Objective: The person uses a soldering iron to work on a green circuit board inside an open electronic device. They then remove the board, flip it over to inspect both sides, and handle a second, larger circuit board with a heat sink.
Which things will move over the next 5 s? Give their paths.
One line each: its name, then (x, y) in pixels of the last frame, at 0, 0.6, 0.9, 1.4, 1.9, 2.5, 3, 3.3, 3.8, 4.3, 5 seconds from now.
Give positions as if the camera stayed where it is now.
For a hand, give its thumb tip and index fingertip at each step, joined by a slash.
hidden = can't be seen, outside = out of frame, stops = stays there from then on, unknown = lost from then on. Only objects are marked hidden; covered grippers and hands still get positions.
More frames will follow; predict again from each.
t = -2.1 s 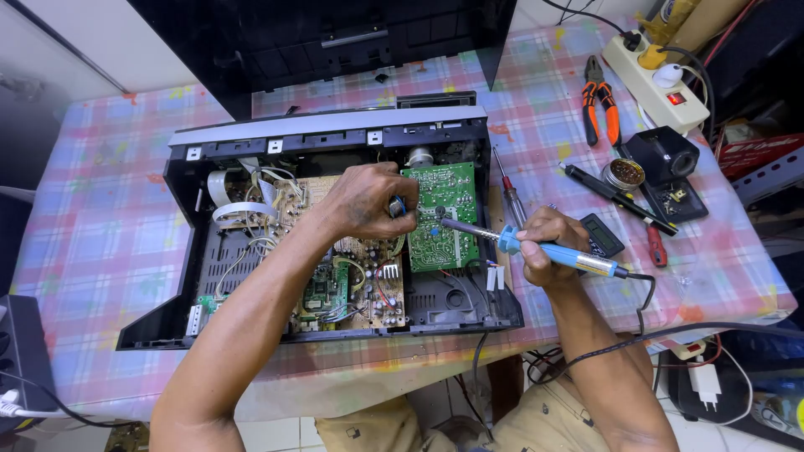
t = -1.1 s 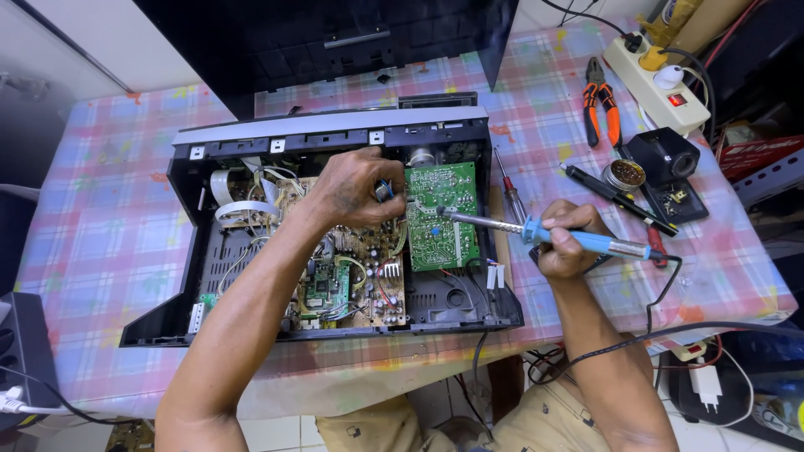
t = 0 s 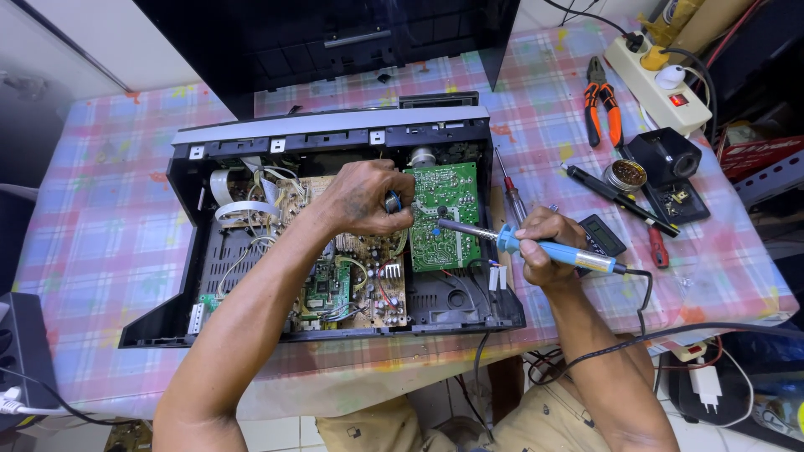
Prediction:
blue soldering iron: (529, 246) (523, 247) (524, 248) (524, 247) (538, 242) (522, 244) (519, 245) (519, 244) (516, 246) (585, 206) (630, 175)
blue solder wire spool: (392, 202) (394, 204) (396, 205) (395, 204) (389, 196) (391, 202) (392, 202) (392, 202) (393, 203) (389, 190) (392, 182)
left hand: (414, 213)/(396, 210) (416, 213)/(397, 212) (417, 216)/(397, 213) (417, 215)/(399, 212) (413, 208)/(392, 204) (413, 215)/(391, 210) (414, 215)/(394, 212) (413, 215)/(395, 212) (413, 213)/(396, 212) (409, 198)/(392, 197) (411, 183)/(401, 182)
right hand: (523, 234)/(519, 236) (517, 240)/(514, 241) (517, 240)/(515, 240) (518, 239)/(514, 240) (532, 230)/(527, 233) (517, 232)/(513, 235) (514, 234)/(511, 236) (513, 232)/(509, 234) (510, 237)/(507, 238) (596, 193)/(590, 196) (648, 170)/(639, 162)

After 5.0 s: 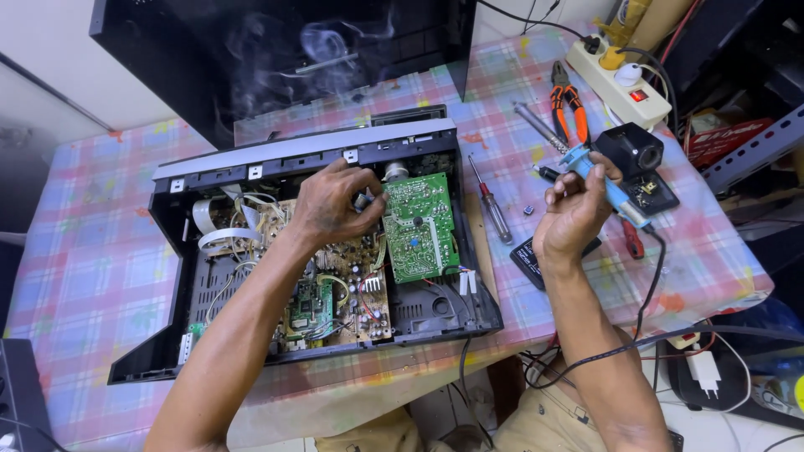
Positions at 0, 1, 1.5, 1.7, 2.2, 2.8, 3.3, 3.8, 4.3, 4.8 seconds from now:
blue soldering iron: (588, 173) (557, 207) (561, 201) (558, 203) (549, 207) (543, 200) (536, 197) (518, 225) (511, 228) (506, 227)
left hand: (382, 198)/(372, 199) (394, 189)/(388, 193) (400, 193)/(391, 196) (394, 194)/(385, 194) (394, 200)/(383, 201) (384, 207)/(375, 204) (394, 202)/(385, 201) (399, 197)/(391, 196) stops
right hand: (603, 168)/(595, 160) (558, 193)/(550, 198) (568, 189)/(558, 193) (564, 191)/(554, 193) (551, 197)/(547, 195) (547, 197)/(544, 191) (524, 198)/(537, 187) (508, 226)/(512, 216) (503, 228)/(505, 220) (497, 229)/(500, 221)

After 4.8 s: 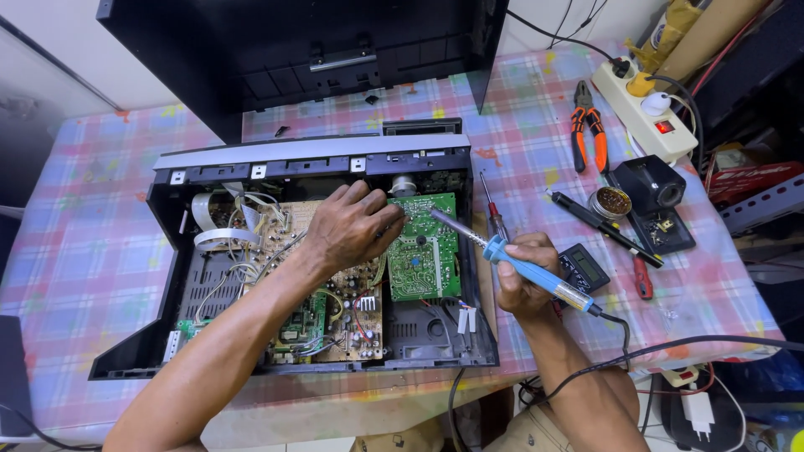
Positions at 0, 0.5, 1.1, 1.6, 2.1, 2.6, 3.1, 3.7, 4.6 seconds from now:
blue soldering iron: (513, 260) (514, 258) (513, 266) (515, 262) (509, 260) (512, 260) (504, 264) (558, 248) (743, 208)
right hand: (503, 262)/(507, 252) (505, 261)/(510, 253) (504, 268)/(506, 259) (504, 265)/(509, 259) (501, 263)/(506, 253) (503, 263)/(508, 255) (495, 267)/(500, 259) (547, 252)/(555, 241) (738, 192)/(743, 188)

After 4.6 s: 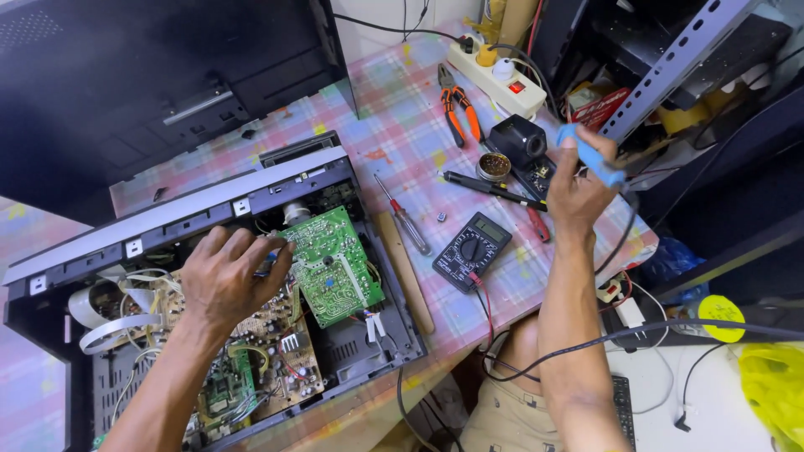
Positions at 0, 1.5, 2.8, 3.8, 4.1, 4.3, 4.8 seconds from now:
blue soldering iron: (578, 144) (411, 237) (403, 240) (415, 235) (438, 208) (444, 199) (448, 192)
blue solder wire spool: (265, 264) (260, 262) (256, 267) (252, 264) stops
left hand: (284, 246)/(278, 246) (273, 247)/(266, 249) (269, 249)/(261, 256) (266, 244)/(260, 251) (262, 245)/(253, 251) (267, 250)/(259, 253) (272, 252)/(264, 238)
right hand: (570, 132)/(573, 127) (404, 242)/(405, 226) (402, 240)/(401, 227) (413, 236)/(412, 220) (443, 203)/(435, 194) (453, 191)/(441, 185) (456, 184)/(444, 179)

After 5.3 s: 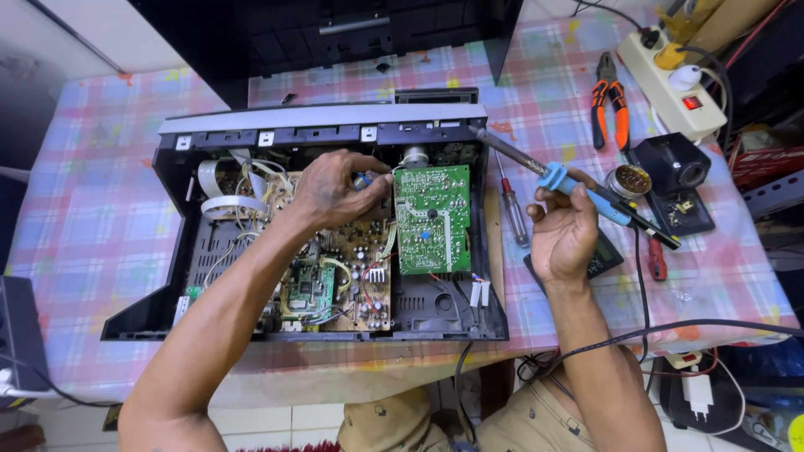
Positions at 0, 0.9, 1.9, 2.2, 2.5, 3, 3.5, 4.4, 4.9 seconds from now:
blue soldering iron: (568, 187) (540, 194) (540, 191) (528, 196) (532, 196) (529, 195) (530, 195) (670, 191) outside
blue solder wire spool: (363, 181) (360, 187) (362, 186) (361, 187) (358, 188) (361, 189) (362, 191) (370, 199) (376, 199)
left hand: (385, 176)/(388, 171) (397, 193)/(404, 174) (395, 197)/(399, 178) (395, 196)/(397, 178) (391, 196)/(398, 179) (385, 198)/(392, 180) (384, 204)/(387, 184) (409, 212)/(409, 167) (414, 218)/(413, 178)
right hand: (581, 184)/(572, 170) (542, 205)/(546, 181) (547, 202)/(548, 179) (534, 209)/(533, 186) (537, 210)/(538, 187) (538, 211)/(538, 187) (540, 207)/(540, 185) (682, 195)/(676, 174) outside

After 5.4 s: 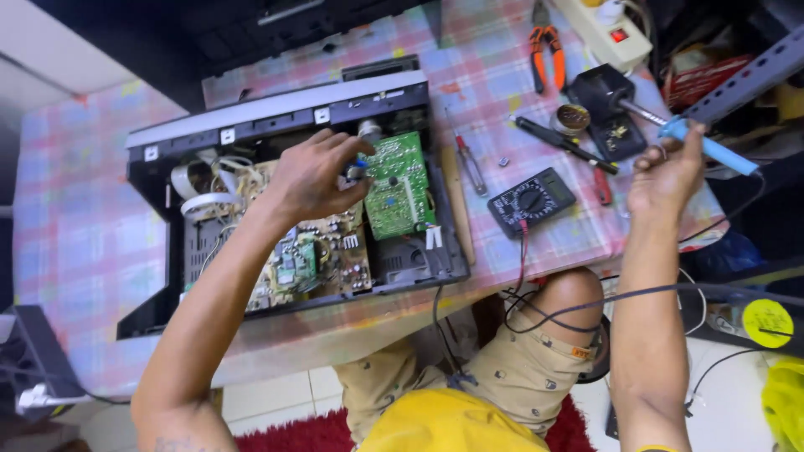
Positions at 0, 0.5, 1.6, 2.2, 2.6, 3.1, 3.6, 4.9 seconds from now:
blue solder wire spool: (356, 168) (369, 198) (451, 204) (484, 223) (478, 231) stops
green circuit board: (397, 186) (397, 186) (393, 160) (465, 83) (471, 84) (430, 118) (421, 113) (421, 110)
left hand: (370, 181)/(370, 152) (379, 208)/(381, 191) (486, 224)/(486, 198) (513, 259)/(513, 221) (503, 240)/(504, 195) (383, 148)/(388, 125) (380, 143)/(382, 123) (386, 151)/(384, 118)
right hand: (700, 126)/(687, 121) (447, 202)/(446, 174) (426, 179)/(422, 151) (509, 93)/(513, 74) (516, 93)/(522, 75) (475, 115)/(480, 93) (456, 111)/(461, 83) (459, 112)/(467, 80)

